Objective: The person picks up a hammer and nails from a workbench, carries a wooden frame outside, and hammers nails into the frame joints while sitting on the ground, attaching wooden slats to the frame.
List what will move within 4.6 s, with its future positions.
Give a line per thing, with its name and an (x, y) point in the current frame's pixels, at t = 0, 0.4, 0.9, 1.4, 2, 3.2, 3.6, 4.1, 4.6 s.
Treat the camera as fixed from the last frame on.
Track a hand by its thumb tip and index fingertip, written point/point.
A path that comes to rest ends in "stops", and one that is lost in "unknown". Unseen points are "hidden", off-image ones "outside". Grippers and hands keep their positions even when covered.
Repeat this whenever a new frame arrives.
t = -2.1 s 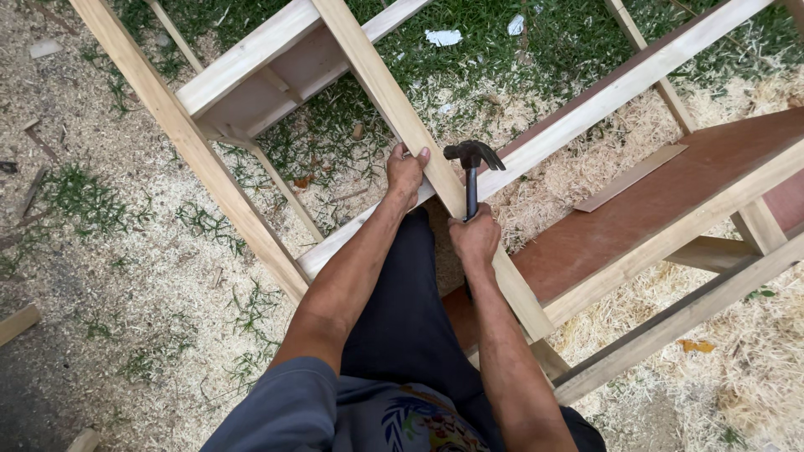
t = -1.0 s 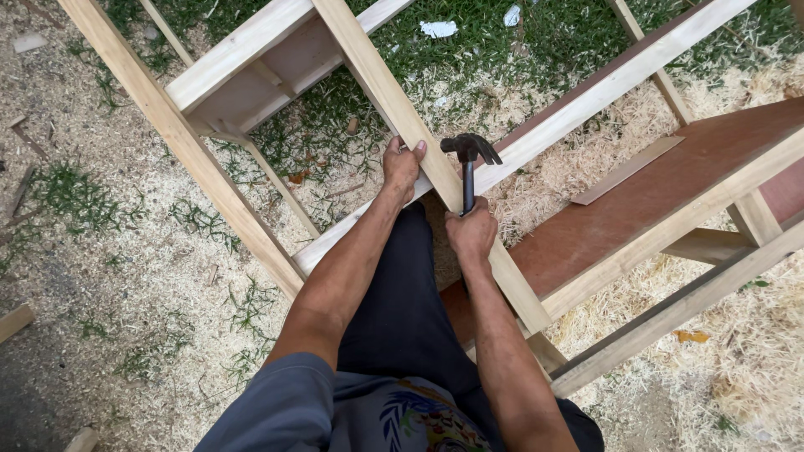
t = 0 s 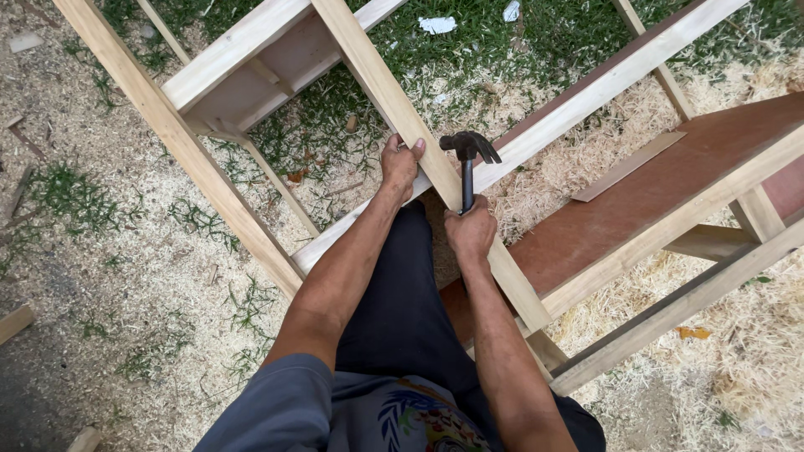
left hand: (424, 137)/(416, 132) (423, 138)/(414, 134) (424, 139)/(414, 135) (424, 140)/(415, 134) (426, 102)/(403, 121) (421, 108)/(395, 113) stops

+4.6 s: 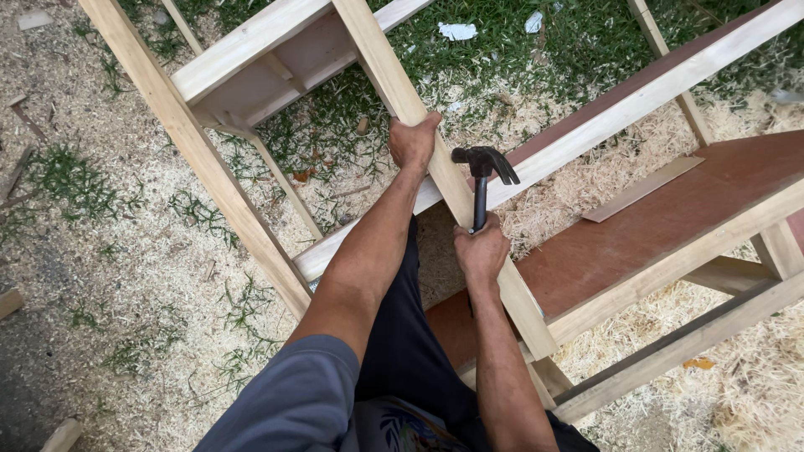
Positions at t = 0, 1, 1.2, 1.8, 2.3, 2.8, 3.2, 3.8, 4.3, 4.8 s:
claw hammer with black grip: (480, 216) (480, 215) (483, 213) (484, 211) (529, 274) (555, 385) (525, 413) (521, 410) (511, 405) (537, 437)
long pale wooden slat: (376, 51) (377, 52) (380, 50) (377, 48) (377, 48) (381, 49) (393, 82) (389, 69) (395, 92) (401, 103)
small bunch of steel nails: hidden hidden hidden hidden hidden hidden (486, 408) (481, 411) (475, 406) (502, 426)
left hand: (437, 119)/(410, 121) (439, 119)/(409, 122) (442, 115)/(411, 121) (452, 133)/(414, 140) (451, 133)/(418, 138) (451, 123)/(427, 129) (447, 127)/(427, 137) (450, 135)/(392, 126) (514, 307)/(525, 297) (509, 298)/(522, 295)
right hand: (459, 229)/(480, 217) (461, 228)/(482, 217) (463, 227)/(483, 217) (463, 225)/(484, 213) (509, 269)/(516, 264) (539, 371)/(542, 371) (513, 393)/(514, 395) (503, 398)/(505, 397) (496, 393)/(497, 392) (524, 416)/(529, 416)

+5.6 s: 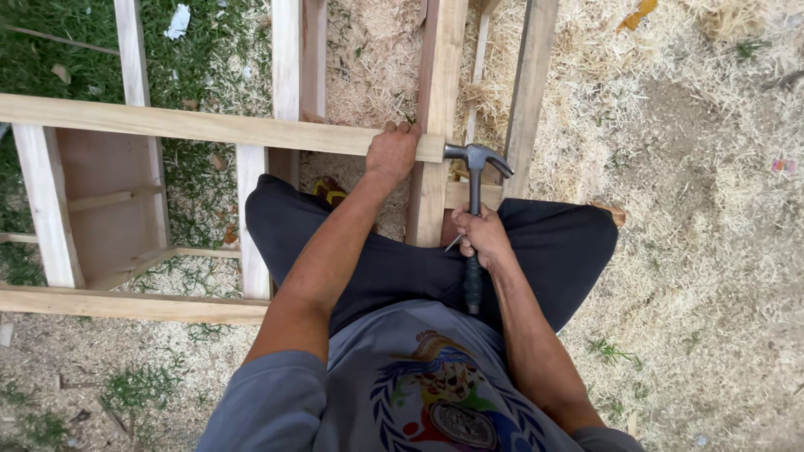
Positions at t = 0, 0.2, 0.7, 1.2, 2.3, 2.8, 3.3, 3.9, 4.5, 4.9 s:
claw hammer with black grip: (475, 213) (477, 211) (479, 198) (482, 210) (553, 213) (559, 214) (529, 211) (568, 209) (620, 215) (514, 206)
small bunch of steel nails: (454, 242) (456, 240) (460, 231) (461, 238) (515, 226) (521, 228) (501, 235) (527, 225) (571, 214) (487, 232)
left hand: (406, 144)/(410, 133) (409, 141)/(412, 130) (418, 132)/(419, 121) (408, 144)/(411, 134) (403, 147)/(406, 136) (402, 146)/(407, 134) (397, 149)/(404, 136) stops
right hand: (456, 218)/(455, 216) (460, 214)/(461, 213) (463, 203)/(462, 203) (465, 212)/(467, 211) (530, 204)/(534, 204) (543, 208)/(546, 206) (513, 212)/(516, 210) (560, 205)/(561, 201) (603, 204)/(604, 201) (498, 212)/(503, 211)

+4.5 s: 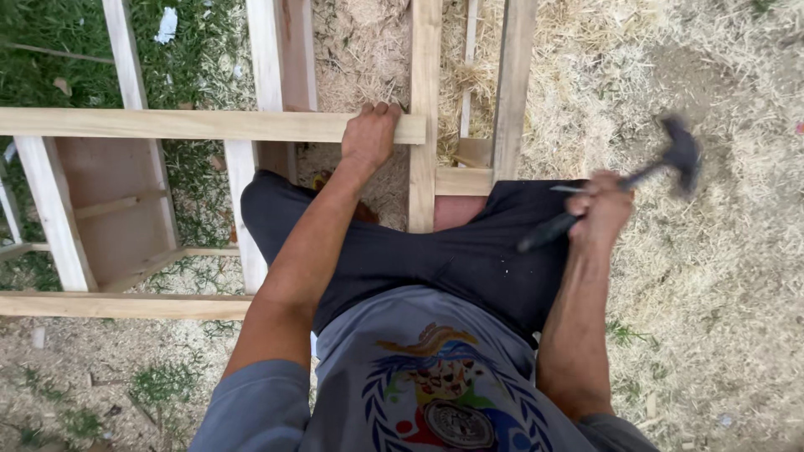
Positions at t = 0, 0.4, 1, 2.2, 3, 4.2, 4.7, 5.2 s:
claw hammer with black grip: (618, 187) (508, 185) (550, 181) (625, 182) (465, 193) (578, 172) (561, 174) (533, 179)
small bunch of steel nails: (567, 190) (482, 213) (509, 204) (571, 177) hidden (528, 186) (515, 195) (495, 204)
right hand: (600, 178)/(600, 174) (492, 192)/(496, 191) (535, 183)/(539, 179) (599, 163)/(601, 161) (447, 206)/(451, 202) (555, 167)/(563, 163) (534, 179)/(539, 174) (513, 185)/(516, 181)

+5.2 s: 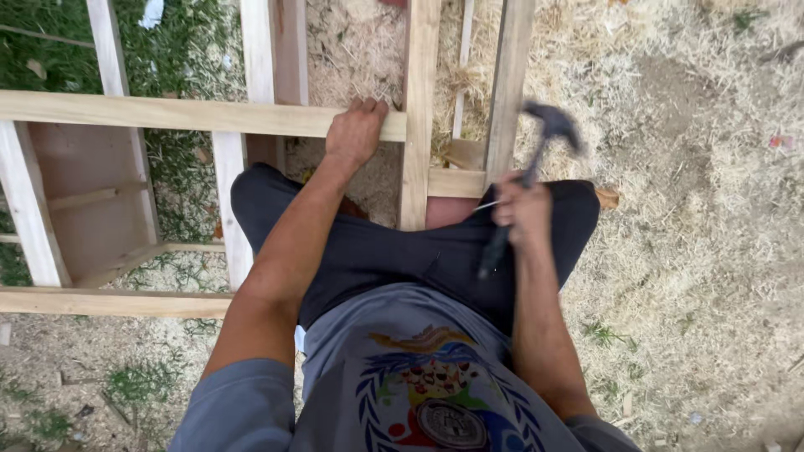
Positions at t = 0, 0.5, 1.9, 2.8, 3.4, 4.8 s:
claw hammer with black grip: (526, 182) (462, 191) (444, 169) (448, 169) (627, 266) (637, 315)
small bunch of steel nails: (487, 206) (435, 221) hidden hidden (579, 271) (595, 306)
left hand: (374, 126)/(380, 114) (374, 123)/(379, 110) (377, 126)/(384, 101) (402, 134)/(402, 99) (639, 234)/(617, 251) (607, 293)/(598, 289)
right hand: (507, 187)/(510, 183) (444, 200)/(448, 194) (453, 184)/(456, 177) (458, 185)/(460, 173) (606, 252)/(604, 257) (624, 298)/(623, 304)

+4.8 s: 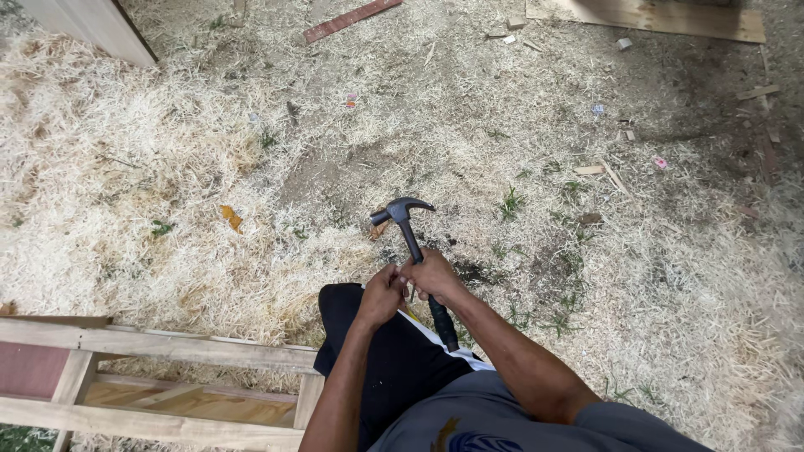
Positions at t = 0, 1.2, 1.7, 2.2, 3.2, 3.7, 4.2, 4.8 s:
claw hammer with black grip: (418, 259) (337, 295) (321, 359) (328, 381) (335, 380) (336, 380) (334, 367) (331, 385)
small bunch of steel nails: (411, 293) (345, 330) (338, 386) (348, 415) (356, 414) (357, 413) (351, 404) (354, 418)
single steel nail: hidden (314, 311) (273, 376) (276, 392) (295, 397) stops
left hand: (406, 276)/(405, 282) (318, 301)/(319, 296) (269, 371)/(274, 372) (277, 395)/(273, 392) (296, 407)/(294, 400) stops
right hand: (403, 271)/(409, 270) (323, 309)/(330, 308) (307, 370)/(316, 371) (323, 393)/(321, 383) (337, 393)/(331, 377) (337, 394)/(331, 375) (334, 383)/(328, 366) (331, 393)/(323, 380)

